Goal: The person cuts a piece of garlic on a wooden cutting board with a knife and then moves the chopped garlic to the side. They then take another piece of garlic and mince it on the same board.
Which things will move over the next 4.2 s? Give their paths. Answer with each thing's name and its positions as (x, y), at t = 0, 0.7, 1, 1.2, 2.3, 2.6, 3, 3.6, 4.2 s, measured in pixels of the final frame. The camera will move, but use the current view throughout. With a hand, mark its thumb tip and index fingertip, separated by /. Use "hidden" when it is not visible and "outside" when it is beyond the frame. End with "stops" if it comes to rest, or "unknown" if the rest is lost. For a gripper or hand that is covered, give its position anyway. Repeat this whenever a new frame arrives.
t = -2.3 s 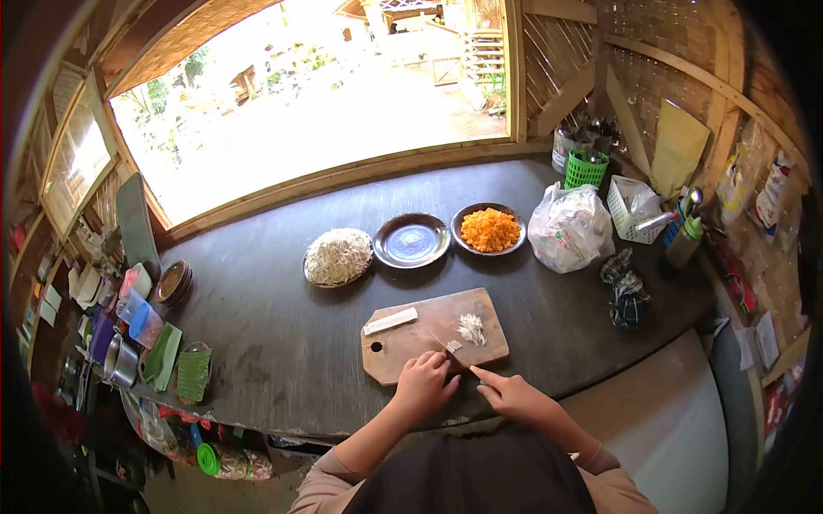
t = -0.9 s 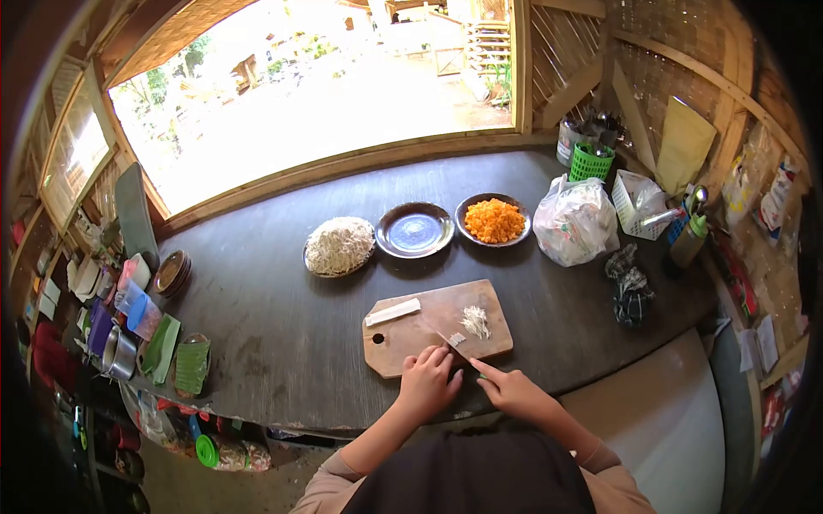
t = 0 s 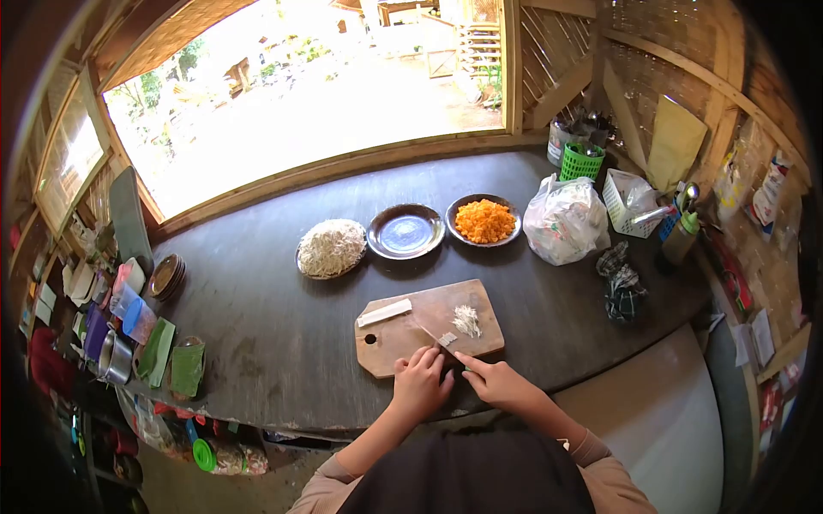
left hand: (451, 371)/(442, 353) (451, 372)/(441, 353) (449, 371)/(440, 353) (450, 371)/(440, 353) (447, 371)/(439, 354) (447, 371)/(438, 351) (448, 372)/(439, 352) (448, 373)/(439, 352) (432, 367)/(426, 347)

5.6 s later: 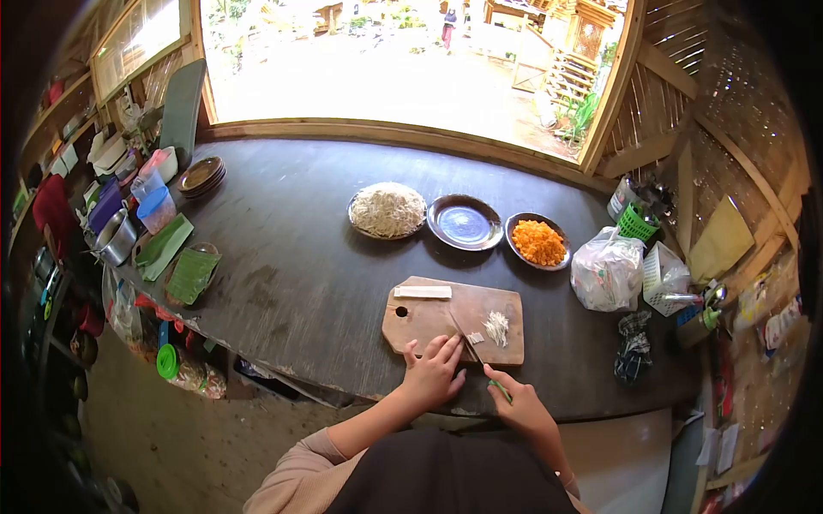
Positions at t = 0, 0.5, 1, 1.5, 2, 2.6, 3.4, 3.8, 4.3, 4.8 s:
green-handled knife: (477, 357) (476, 354) (473, 350) (471, 348) (472, 347) (499, 353) (513, 350) (523, 348) (527, 349) (501, 345)
small sliced garlic piece: (476, 338) (476, 338) (476, 338) (476, 338) (477, 337) (496, 335) hidden hidden hidden hidden
white garlic strip: hidden hidden hidden hidden hidden hidden (440, 293) (441, 293) (441, 289) (471, 335)
left hand: (462, 370)/(458, 339) (463, 367)/(458, 339) (462, 366)/(458, 342) (459, 363)/(458, 341) (461, 362)/(457, 338) (457, 359)/(453, 340) (431, 304)/(436, 288) (433, 295)/(441, 284) (436, 299)/(446, 286) (466, 341)/(477, 329)
right hand: (491, 385)/(487, 363) (490, 383)/(487, 362) (490, 380)/(486, 360) (483, 375)/(480, 356) (484, 378)/(482, 358) (501, 374)/(501, 354) (516, 378)/(518, 356) (524, 374)/(527, 352) (526, 375)/(530, 352) (510, 370)/(509, 359)

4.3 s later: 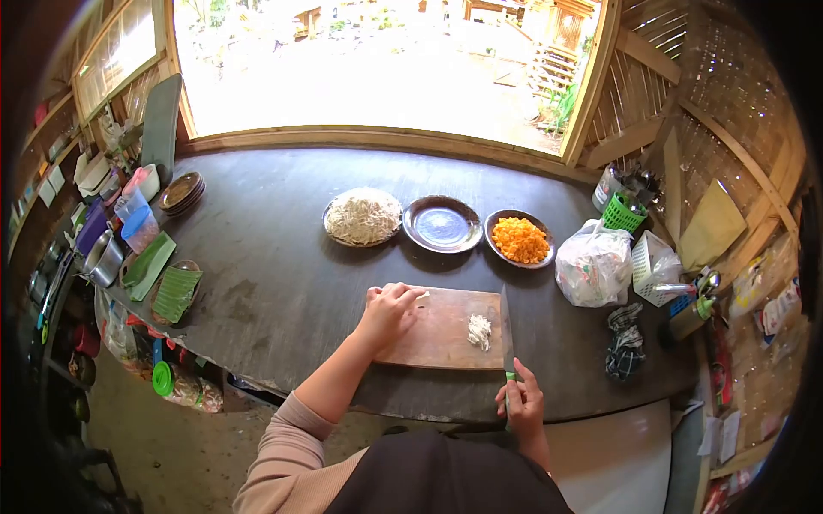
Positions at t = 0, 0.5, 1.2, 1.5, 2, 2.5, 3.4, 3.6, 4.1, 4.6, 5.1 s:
green-handled knife: (509, 353) (483, 350) (489, 327) (472, 315) (462, 317) stops
white garlic strip: (417, 296) (450, 342) (455, 319) (455, 317) (453, 316) hidden hidden hidden hidden hidden hidden
left hand: (413, 307)/(422, 292) (445, 347)/(456, 335) (447, 327)/(455, 319) (448, 324)/(455, 317) (447, 330)/(453, 319) (450, 330)/(452, 322) (448, 334)/(450, 323) stops
right hand: (510, 380)/(513, 356) (492, 375)/(492, 363) (492, 337)/(493, 331) (479, 329)/(482, 317) (473, 345)/(467, 318) (470, 349)/(465, 323) (472, 352)/(468, 325) (471, 351)/(467, 324) (466, 346)/(462, 322) (467, 341)/(462, 317) (472, 348)/(469, 322)

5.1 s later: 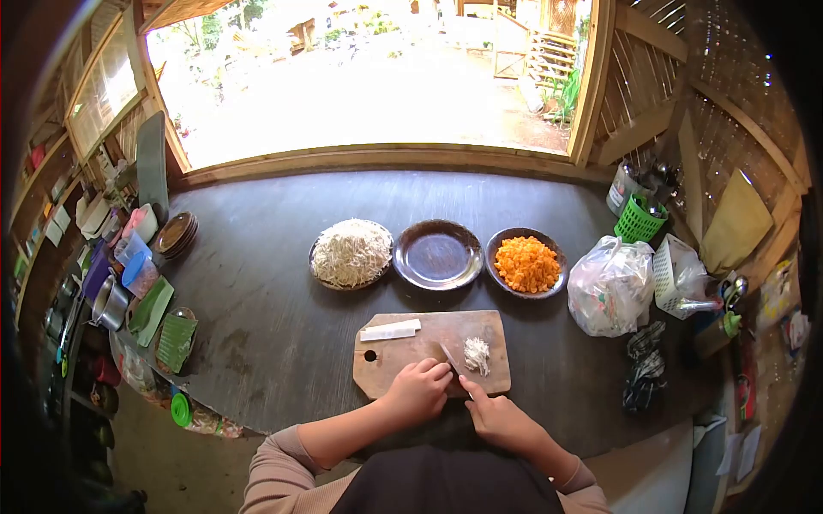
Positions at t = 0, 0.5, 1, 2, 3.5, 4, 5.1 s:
green-handled knife: (458, 371) (458, 372) (453, 367) (458, 372) (463, 372) (461, 373) (468, 387)

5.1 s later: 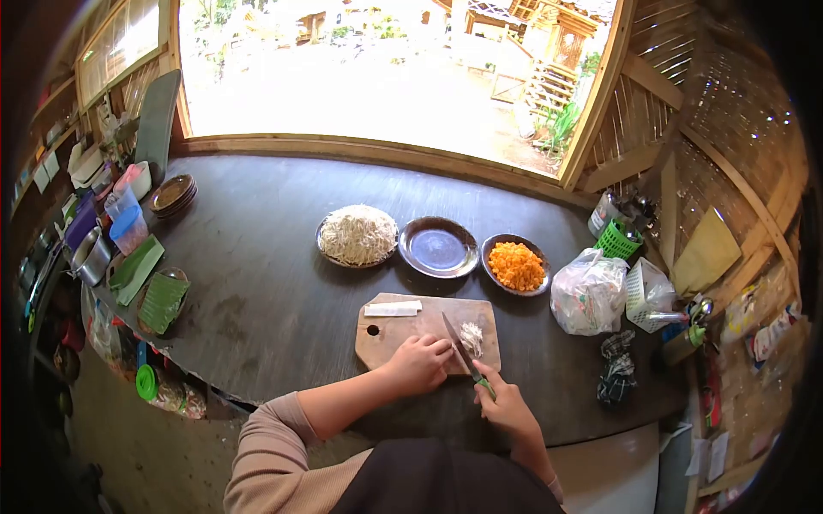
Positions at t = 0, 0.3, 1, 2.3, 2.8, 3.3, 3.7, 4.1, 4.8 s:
right hand: (479, 385)/(476, 358) (479, 384)/(477, 359) (474, 387)/(473, 360) (474, 380)/(471, 361) (467, 367)/(464, 347) (469, 378)/(467, 359) (467, 378)/(464, 358) (462, 368)/(458, 349) (467, 374)/(465, 351)

